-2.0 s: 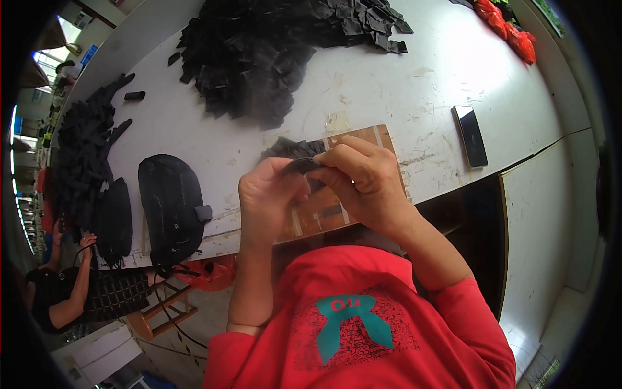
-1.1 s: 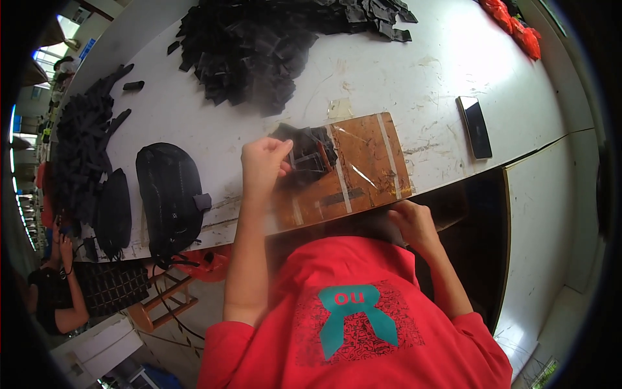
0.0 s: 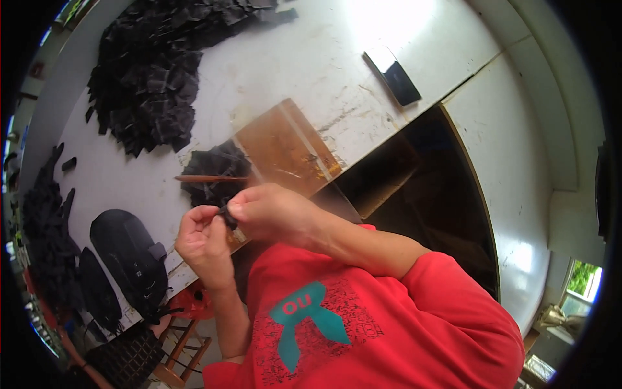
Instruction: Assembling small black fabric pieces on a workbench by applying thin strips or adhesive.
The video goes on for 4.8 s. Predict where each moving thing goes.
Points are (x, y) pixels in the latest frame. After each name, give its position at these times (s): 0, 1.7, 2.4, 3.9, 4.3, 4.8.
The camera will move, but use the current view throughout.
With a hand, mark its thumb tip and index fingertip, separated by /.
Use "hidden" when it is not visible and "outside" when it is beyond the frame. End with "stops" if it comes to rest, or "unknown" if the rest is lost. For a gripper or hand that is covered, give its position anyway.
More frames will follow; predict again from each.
small black fabric piece: (228, 215) (180, 180) (206, 174) hidden hidden hidden
left hand: (219, 215)/(210, 206) (151, 196)/(159, 187) (208, 177)/(208, 174) (200, 207)/(198, 205) (230, 206)/(230, 201) (228, 212)/(220, 200)
right hand: (235, 207)/(234, 212) (208, 187)/(207, 169) (227, 174)/(217, 165) (232, 208)/(245, 206) (241, 217)/(245, 201) (250, 192)/(249, 194)

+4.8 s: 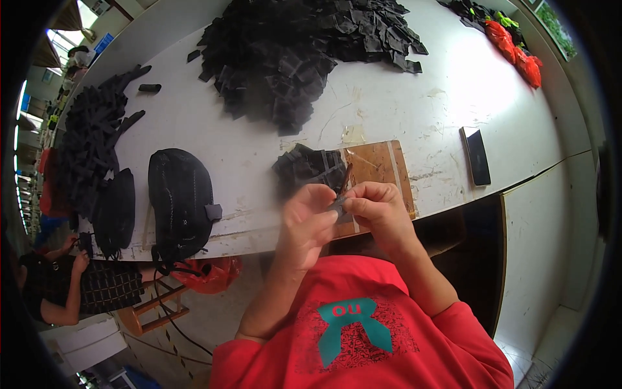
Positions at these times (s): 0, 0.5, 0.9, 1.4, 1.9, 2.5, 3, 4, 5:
small black fabric piece: (337, 206) (346, 200) (344, 172) (329, 166) (342, 174) (424, 225) hidden hidden hidden
small black fabric piece: hidden hidden hidden hidden hidden hidden (337, 217) (345, 232) (338, 213)
left hand: (332, 210)/(328, 196) (328, 186)/(338, 161) (333, 167)/(325, 138) (300, 169)/(304, 160) (331, 176)/(332, 168) (307, 187)/(306, 182) (320, 214)/(323, 210) (328, 225)/(329, 226) (324, 215)/(321, 214)
right hand: (350, 202)/(348, 203) (357, 156)/(355, 182) (354, 165)/(357, 161) (342, 185)/(353, 165) (353, 185)/(360, 173) (428, 228)/(427, 234) (355, 223)/(347, 236) (352, 217)/(351, 219) (345, 222)/(346, 212)

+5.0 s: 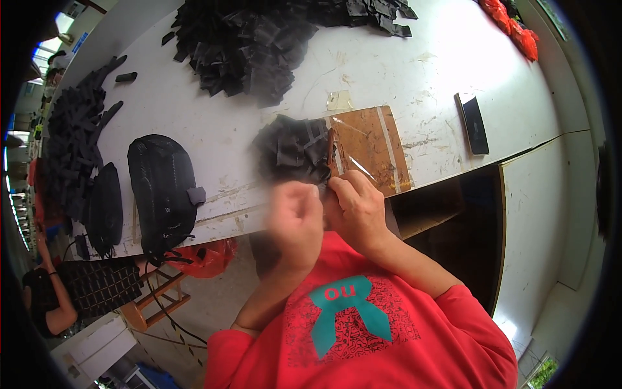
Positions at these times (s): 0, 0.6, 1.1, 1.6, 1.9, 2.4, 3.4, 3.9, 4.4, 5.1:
small black fabric piece: (325, 187) (326, 181) (328, 144) (309, 139) (311, 146) (359, 106) hidden hidden hidden hidden
left hand: (310, 190)/(306, 189) (297, 169)/(300, 151) (319, 142)/(308, 112) (291, 148)/(294, 129) (306, 145)/(310, 128) (293, 135)/(294, 127) (313, 205)/(317, 203) (301, 181)/(306, 174) (313, 189)/(318, 185) (305, 188)/(299, 187)
right hand: (334, 197)/(334, 185) (336, 156)/(336, 179) (343, 133)/(346, 130) (327, 155)/(335, 134) (334, 149)/(341, 142) (384, 118)/(387, 119) (330, 182)/(323, 188) (334, 176)/(326, 175) (330, 185)/(325, 183) (324, 199)/(327, 190)

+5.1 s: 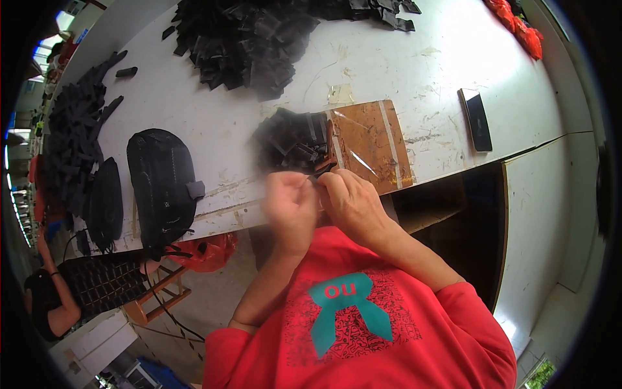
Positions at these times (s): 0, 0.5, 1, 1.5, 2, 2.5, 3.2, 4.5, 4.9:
small black fabric piece: (315, 182) (318, 184) (321, 151) (327, 135) (301, 131) (311, 133) (432, 191) hidden hidden
left hand: (305, 182)/(299, 181) (312, 190)/(306, 173) (297, 158)/(305, 119) (320, 131)/(319, 108) (264, 133)/(272, 129) (310, 138)/(308, 127) (309, 191)/(304, 178) (316, 190)/(318, 186) (311, 188)/(314, 186)
right hand: (324, 194)/(327, 184) (329, 180)/(327, 182) (327, 119)/(331, 145) (331, 151)/(343, 116) (331, 140)/(332, 123) (335, 143)/(341, 131) (438, 194)/(435, 205) (334, 192)/(330, 183) (324, 198)/(328, 188)

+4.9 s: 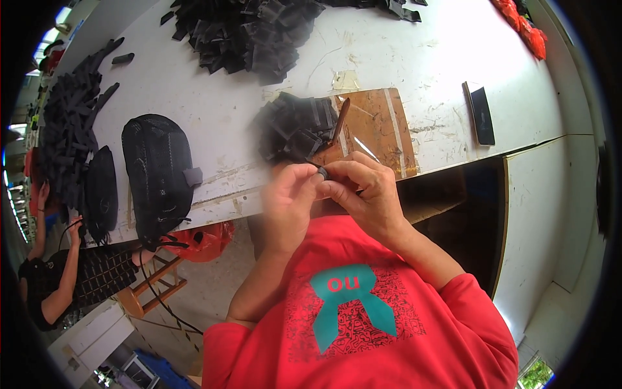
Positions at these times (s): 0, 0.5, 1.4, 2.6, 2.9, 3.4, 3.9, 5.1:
small black fabric piece: (322, 173) (317, 167) (322, 164) (324, 125) (335, 119) (433, 187) hidden hidden
left hand: (316, 174)/(318, 173) (307, 168)/(308, 167) (304, 169)/(305, 160) (286, 121)/(293, 113) (323, 121)/(319, 99) (314, 162)/(308, 148) (307, 186)/(307, 174) (312, 179)/(305, 160)
right hand: (329, 185)/(333, 175) (321, 178)/(326, 162) (338, 161)/(339, 174) (353, 126)/(351, 110) (357, 124)/(357, 112) (436, 195)/(433, 205) (330, 154)/(323, 162) (335, 167)/(332, 166)

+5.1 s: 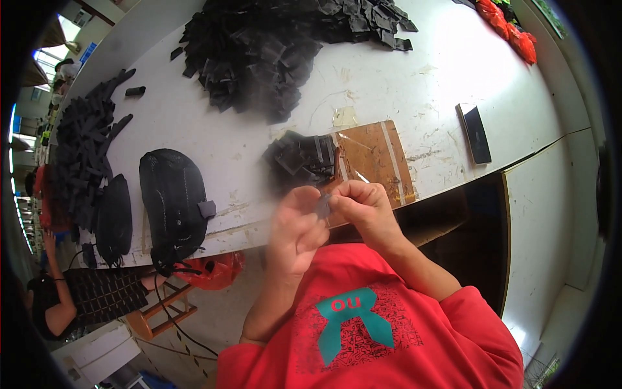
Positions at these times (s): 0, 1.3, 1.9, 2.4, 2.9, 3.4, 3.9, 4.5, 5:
small black fabric piece: (324, 204) (315, 154) (329, 155) (334, 137) (438, 208) hidden hidden hidden hidden
small black fabric piece: hidden hidden hidden hidden hidden (330, 189) (335, 199) (332, 166) (326, 159)
left hand: (315, 212)/(308, 195) (284, 160)/(291, 145) (318, 162)/(319, 156) (302, 169)/(300, 165) (304, 180)/(302, 179) (324, 197)/(320, 194) (328, 200)/(322, 186) (310, 157)/(317, 145) (296, 151)/(306, 141)
right hand: (335, 200)/(333, 199) (331, 169)/(340, 150) (338, 169)/(348, 163) (365, 141)/(365, 152) (441, 211)/(434, 220) (338, 202)/(340, 193) (350, 192)/(343, 192) (334, 141)/(341, 166) (327, 180)/(338, 150)

